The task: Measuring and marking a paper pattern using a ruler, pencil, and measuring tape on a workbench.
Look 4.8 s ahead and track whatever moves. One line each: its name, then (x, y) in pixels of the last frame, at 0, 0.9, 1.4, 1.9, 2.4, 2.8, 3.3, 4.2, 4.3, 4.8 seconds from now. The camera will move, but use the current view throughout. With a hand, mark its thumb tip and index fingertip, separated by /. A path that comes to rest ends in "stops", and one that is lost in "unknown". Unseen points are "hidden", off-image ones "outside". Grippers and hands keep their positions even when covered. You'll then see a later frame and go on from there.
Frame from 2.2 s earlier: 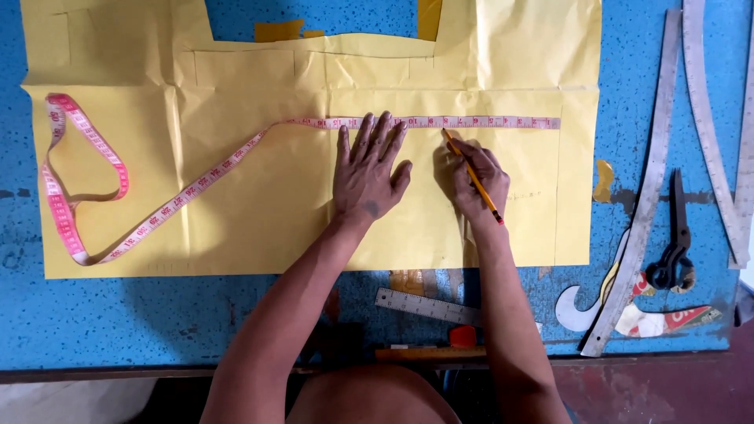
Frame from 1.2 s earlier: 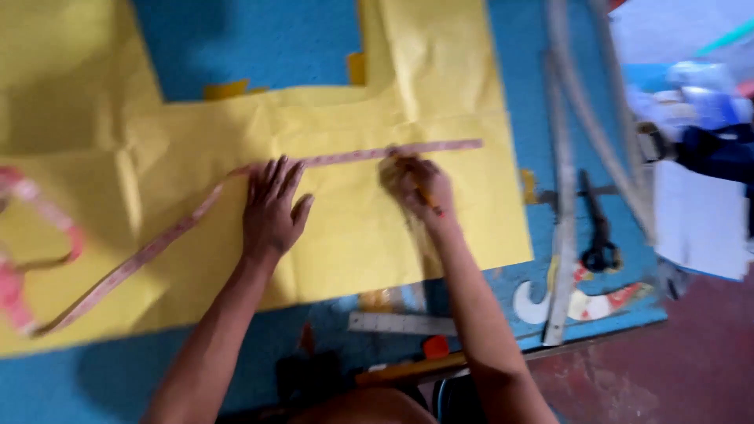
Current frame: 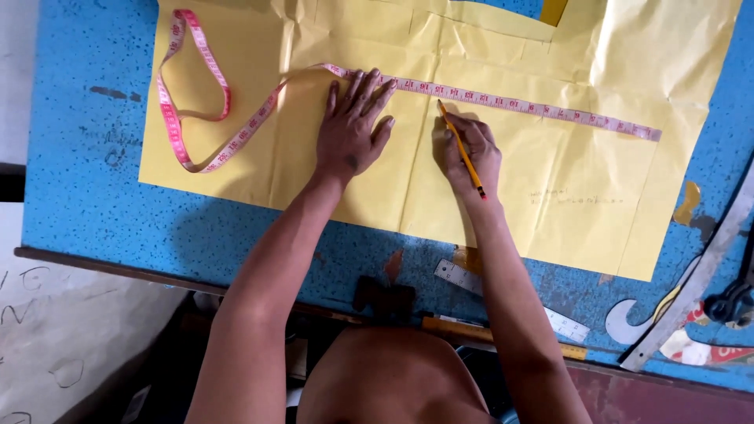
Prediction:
yellow pencil: (463, 151) (481, 137) (478, 131) (475, 131) (298, 119) (286, 116) (285, 119) (267, 112) stops
pink measuring tape: (253, 126) (248, 126) (232, 107) (185, 41) (178, 37) (177, 38) (170, 34) (176, 38) stops
left hand: (390, 117)/(393, 80) (388, 116)/(390, 78) (305, 94)/(305, 60) (248, 79)/(247, 39) (241, 78)/(242, 39) (240, 77)/(241, 38) (237, 76)/(245, 40) (244, 79)/(244, 38) stops
right hand: (448, 130)/(446, 116) (465, 115)/(458, 104) (465, 111)/(456, 100) (463, 111)/(456, 101) (280, 93)/(284, 79) (268, 93)/(278, 75) (274, 94)/(274, 74) (252, 89)/(258, 71) (253, 89)/(257, 71) (255, 90)/(250, 75)

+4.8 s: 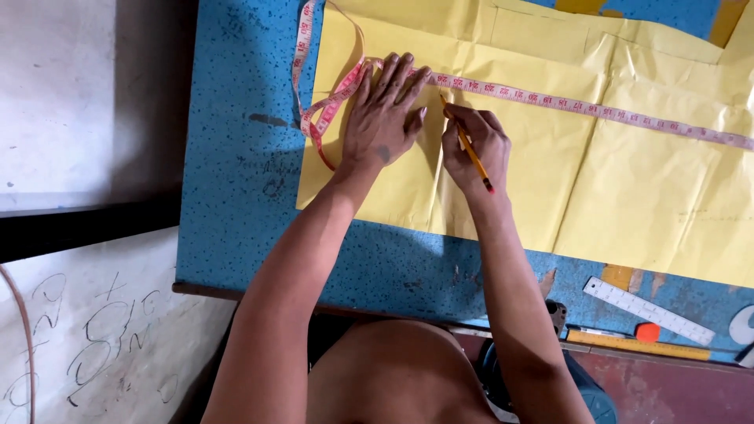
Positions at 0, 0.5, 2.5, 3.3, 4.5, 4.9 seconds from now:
yellow pencil: (468, 145) (453, 137) hidden outside outside outside
pink measuring tape: (362, 68) (361, 67) outside outside stops
short steel ruler: (649, 311) (649, 311) (665, 312) outside (735, 343) (735, 345)
left hand: (426, 109)/(427, 66) (428, 107)/(427, 65) (673, 324)/(673, 307) (750, 333)/outside (746, 344)/(731, 325) (746, 344)/(732, 325)
right hand: (453, 124)/(444, 108) (440, 118)/(439, 97) outside outside outside outside

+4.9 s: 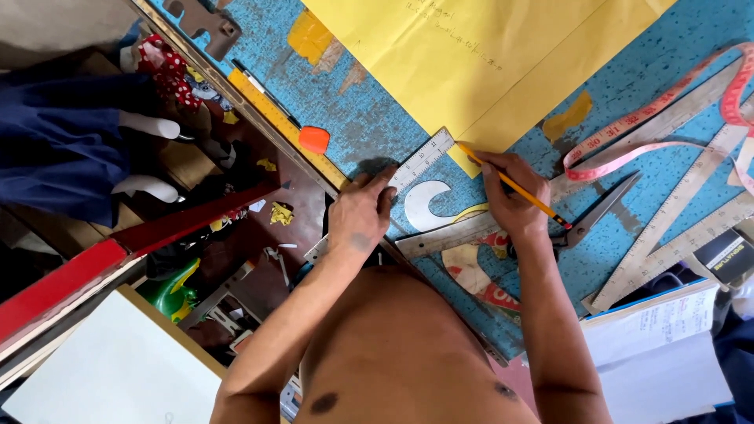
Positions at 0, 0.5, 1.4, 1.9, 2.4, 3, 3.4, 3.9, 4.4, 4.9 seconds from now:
yellow pencil: (515, 186) (518, 189) (406, 64) (407, 62) (387, 34) outside outside outside (347, 2) outside
short steel ruler: (384, 191) (381, 189) (280, 103) (256, 77) (227, 53) (227, 51) (230, 51) (234, 51) (248, 51) (214, 34)
left hand: (390, 189)/(395, 168) (386, 186)/(390, 164) (294, 91)/(298, 73) (267, 61)/(271, 43) (242, 33)/(243, 13) (240, 32)/(244, 14) (242, 32)/(245, 12) (246, 32)/(248, 13) (256, 50)/(255, 18) (212, 28)/outside
right hand: (490, 162)/(478, 154) (483, 159)/(473, 153) (376, 46)/(365, 38) (370, 44)/(363, 38) (351, 16)/(344, 8) outside outside outside outside outside

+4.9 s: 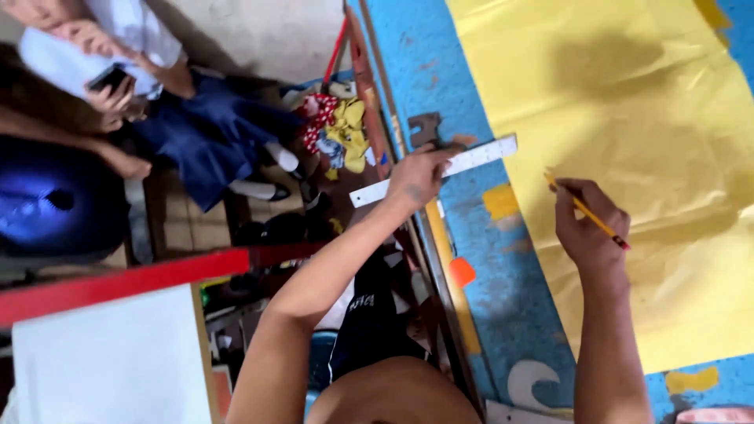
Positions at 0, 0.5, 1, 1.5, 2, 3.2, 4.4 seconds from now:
yellow pencil: (587, 212) (530, 70) (494, 2) (495, 6) (488, 11) outside outside
short steel ruler: (435, 171) (389, 32) (387, 35) (387, 31) (387, 31) (509, 287) (498, 299)
left hand: (437, 167)/(457, 150) (404, 23)/(414, 14) (405, 23)/(412, 17) (404, 19)/(411, 14) (404, 21)/(410, 15) (520, 303)/(528, 307) outside
right hand: (568, 186)/(560, 183) (507, 59)/(504, 51) outside outside outside outside outside

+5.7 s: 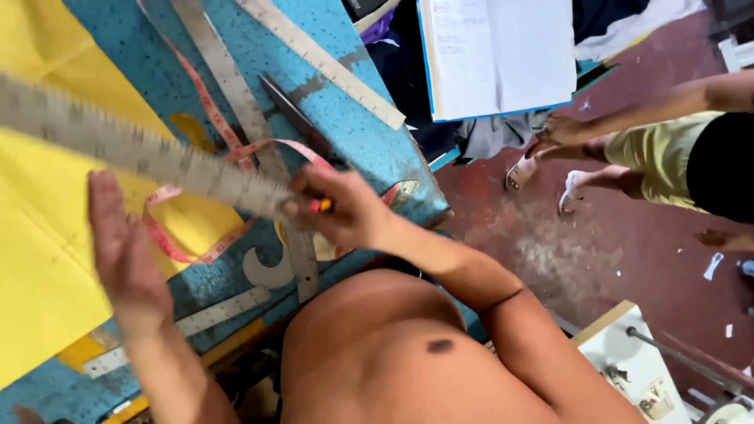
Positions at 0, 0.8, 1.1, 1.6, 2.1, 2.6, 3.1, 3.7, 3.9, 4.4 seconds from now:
yellow pencil: (319, 206) (214, 278) (192, 282) (233, 189) (322, 36) (259, 222) (254, 225) (254, 224) (236, 233) (190, 235)
pink measuring tape: (242, 153) (242, 153) (242, 153) (232, 128) (279, 64) (195, 119) stops
L-shaped metal square ruler: (106, 135) (14, 391) (28, 386) (69, 352) (61, 354) (49, 362) (34, 369) (23, 373) (52, 355) (52, 358)
left hand: (139, 226)/(87, 181) (80, 347)/(97, 345) (25, 387)/outside (45, 372)/outside (48, 364)/outside (56, 359)/outside (56, 353)/outside (48, 352)/outside (42, 361)/outside (44, 365)/outside
right hand: (285, 209)/(295, 209) (215, 281)/(182, 267) (200, 298)/(155, 269) (243, 191)/(234, 179) (345, 80)/(346, 51) (262, 228)/(238, 211) (257, 224)/(233, 216) (255, 225)/(236, 219) (235, 238)/(212, 223) (187, 233)/(170, 231)

